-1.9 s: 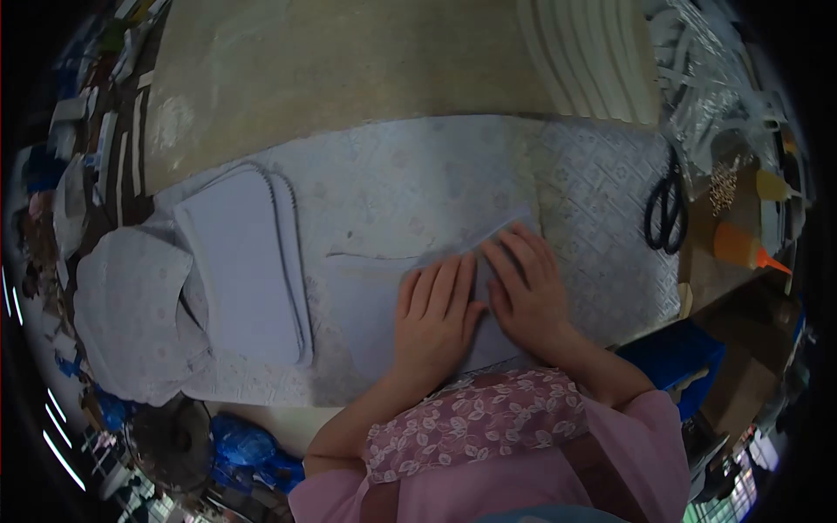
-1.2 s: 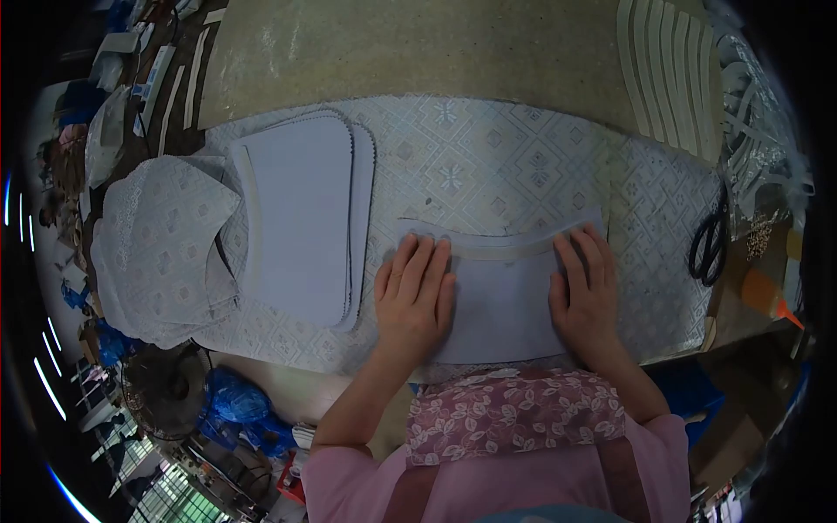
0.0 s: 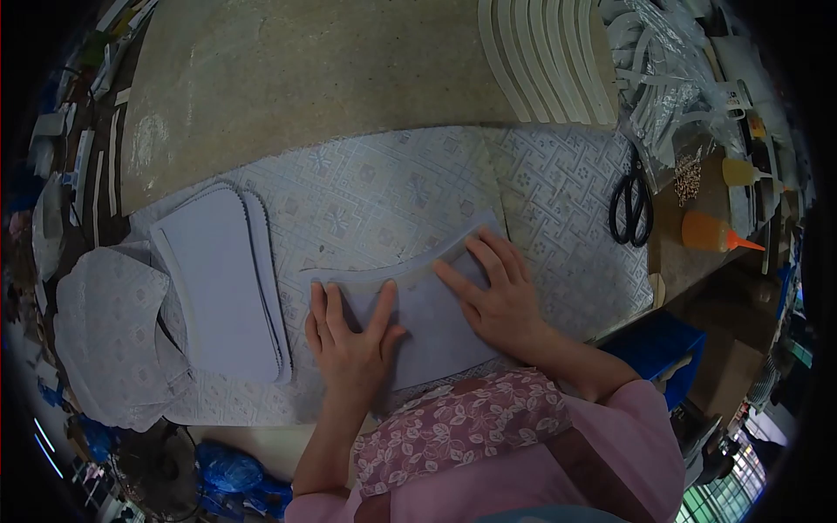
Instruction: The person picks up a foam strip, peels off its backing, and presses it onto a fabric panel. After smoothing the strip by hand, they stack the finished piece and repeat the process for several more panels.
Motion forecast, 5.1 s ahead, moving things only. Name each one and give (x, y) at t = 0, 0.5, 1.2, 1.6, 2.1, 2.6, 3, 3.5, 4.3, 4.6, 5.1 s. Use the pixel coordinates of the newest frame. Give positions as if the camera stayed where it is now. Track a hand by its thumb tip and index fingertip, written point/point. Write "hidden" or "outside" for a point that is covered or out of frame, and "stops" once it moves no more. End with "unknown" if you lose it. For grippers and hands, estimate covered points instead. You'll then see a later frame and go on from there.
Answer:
pale lavender fabric panel: (421, 318) (425, 316) (420, 319) (411, 311) (215, 287) stops
pale lavender fabric panel: (115, 324) (115, 324) (115, 324) (115, 324) (115, 324) (108, 333) (146, 294) (412, 313) (420, 355) (425, 342) (426, 355)
curved white foam strip: (493, 63) (493, 63) (493, 63) (493, 63) (493, 63) (493, 63) (493, 63) (493, 63) (490, 51) (487, 48) (466, 62)
left hand: (402, 325)/(388, 288) (402, 326)/(388, 288) (379, 329)/(362, 293) (335, 357)/(309, 337) (225, 374)/(211, 364) (118, 389)/(109, 403) (193, 441)/(186, 446) (309, 394)/(328, 375) (374, 367)/(401, 352) (373, 367)/(402, 351) (379, 357)/(394, 342)
right hand: (466, 293)/(439, 265) (469, 292)/(438, 266) (463, 293)/(430, 273) (472, 324)/(462, 298) (492, 316)/(482, 307) (495, 322)/(490, 316) (547, 266)/(546, 257) (536, 134)/(549, 126) (507, 131)/(525, 122) (506, 132)/(522, 129) (510, 141)/(516, 139)

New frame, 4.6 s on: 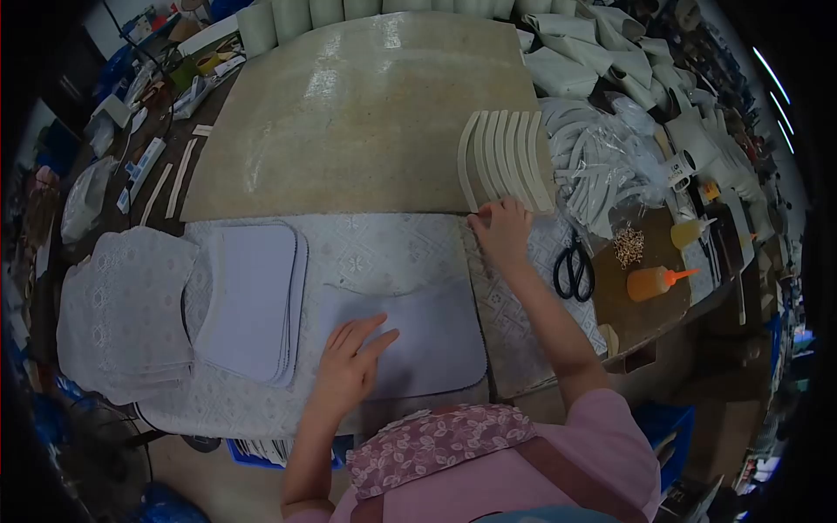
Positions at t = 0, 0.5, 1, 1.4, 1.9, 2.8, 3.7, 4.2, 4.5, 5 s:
pale lavender fabric panel: (408, 340) (408, 341) (389, 365) (389, 365) (389, 365) (393, 341) stops
curved white foam strip: (463, 162) (449, 170) (396, 272) (368, 289) (377, 317) (370, 300) (393, 299) (396, 296) (402, 297) (403, 298)
left hand: (368, 353)/(392, 334) (374, 341)/(388, 321) (411, 332)/(415, 317) (415, 337)/(416, 328) (377, 335)/(366, 309) (353, 330)/(346, 305) (351, 328)/(348, 305) (360, 330)/(354, 305) (357, 330)/(354, 303) (353, 326)/(351, 302)
right hand: (473, 218)/(483, 215) (473, 220)/(477, 219) (444, 328)/(452, 324) (447, 334)/(449, 325) (414, 332)/(411, 306) (400, 320)/(391, 303) (398, 315)/(392, 301) (436, 339)/(427, 313) (430, 339)/(430, 300) (428, 338)/(430, 299)

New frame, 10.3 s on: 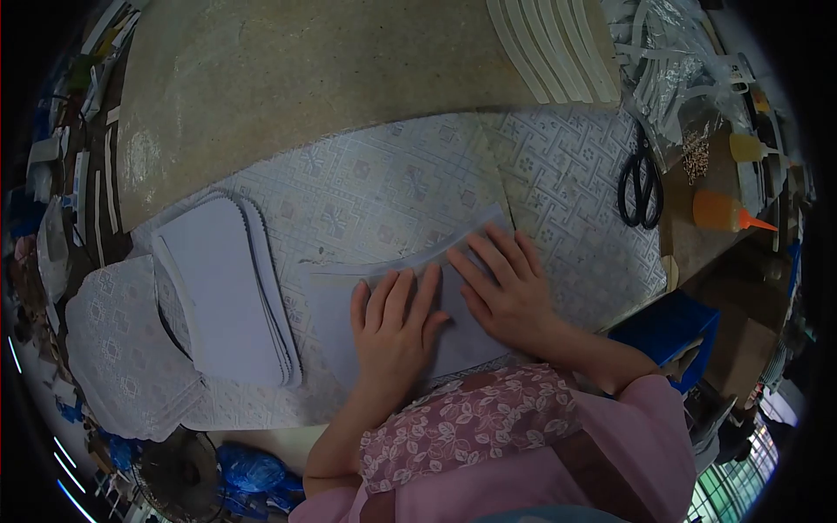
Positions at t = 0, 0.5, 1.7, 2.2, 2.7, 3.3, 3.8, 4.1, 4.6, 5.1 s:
pale lavender fabric panel: (425, 316) (427, 315) (415, 317) (346, 301) (224, 308) stops
curved white foam strip: (409, 271) (412, 269) (401, 274) (323, 271) (188, 293) stops
pale lavender fabric panel: (126, 340) (126, 340) (126, 340) (126, 340) (126, 340) (132, 333) (419, 305) (422, 306) (436, 322) (435, 319)
curved white foam strip: (507, 48) (507, 48) (507, 48) (507, 48) (507, 48) (507, 48) (507, 48) (513, 26) (502, 25) (511, 66)
left hand: (444, 311)/(432, 271) (445, 306)/(438, 270) (338, 349)/(303, 326) (271, 370)/(265, 356) (172, 412)/(158, 420) (131, 375)/(127, 384) (369, 414)/(400, 406) (366, 433)/(400, 416) (425, 408)/(471, 394) (504, 178)/(546, 131)
right hand: (468, 287)/(453, 255) (474, 283)/(460, 251) (481, 281)/(487, 246) (522, 273)/(533, 239) (518, 320)/(513, 307) (563, 305)/(554, 297) (601, 124)/(603, 116) (543, 108)/(550, 104) (530, 105)/(539, 102) (543, 141)/(538, 145)

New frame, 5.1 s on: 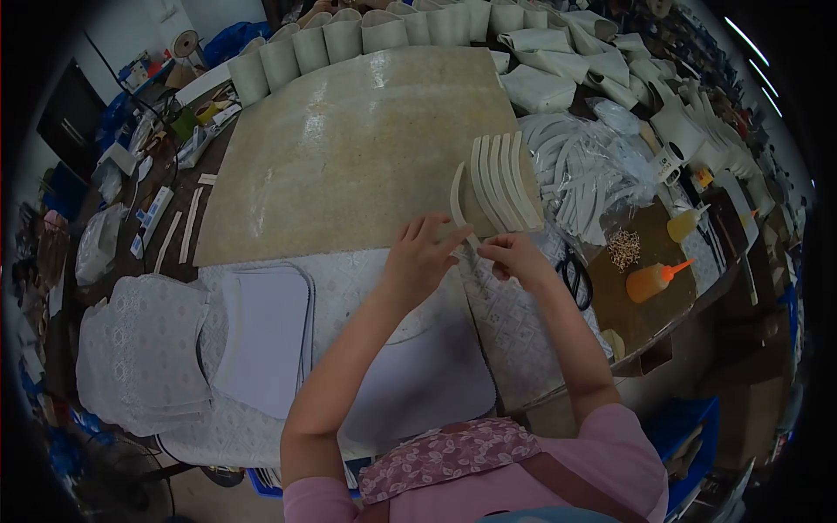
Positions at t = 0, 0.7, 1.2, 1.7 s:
curved white foam strip: (456, 209) (411, 309) (383, 358) (378, 349)
left hand: (451, 262)/(465, 233) (401, 317)/(398, 293) (334, 379)/(307, 354) (365, 380)/(353, 355)
right hand: (478, 249)/(478, 253) (444, 331)/(437, 307) (417, 363)/(407, 351) (413, 360)/(401, 346)

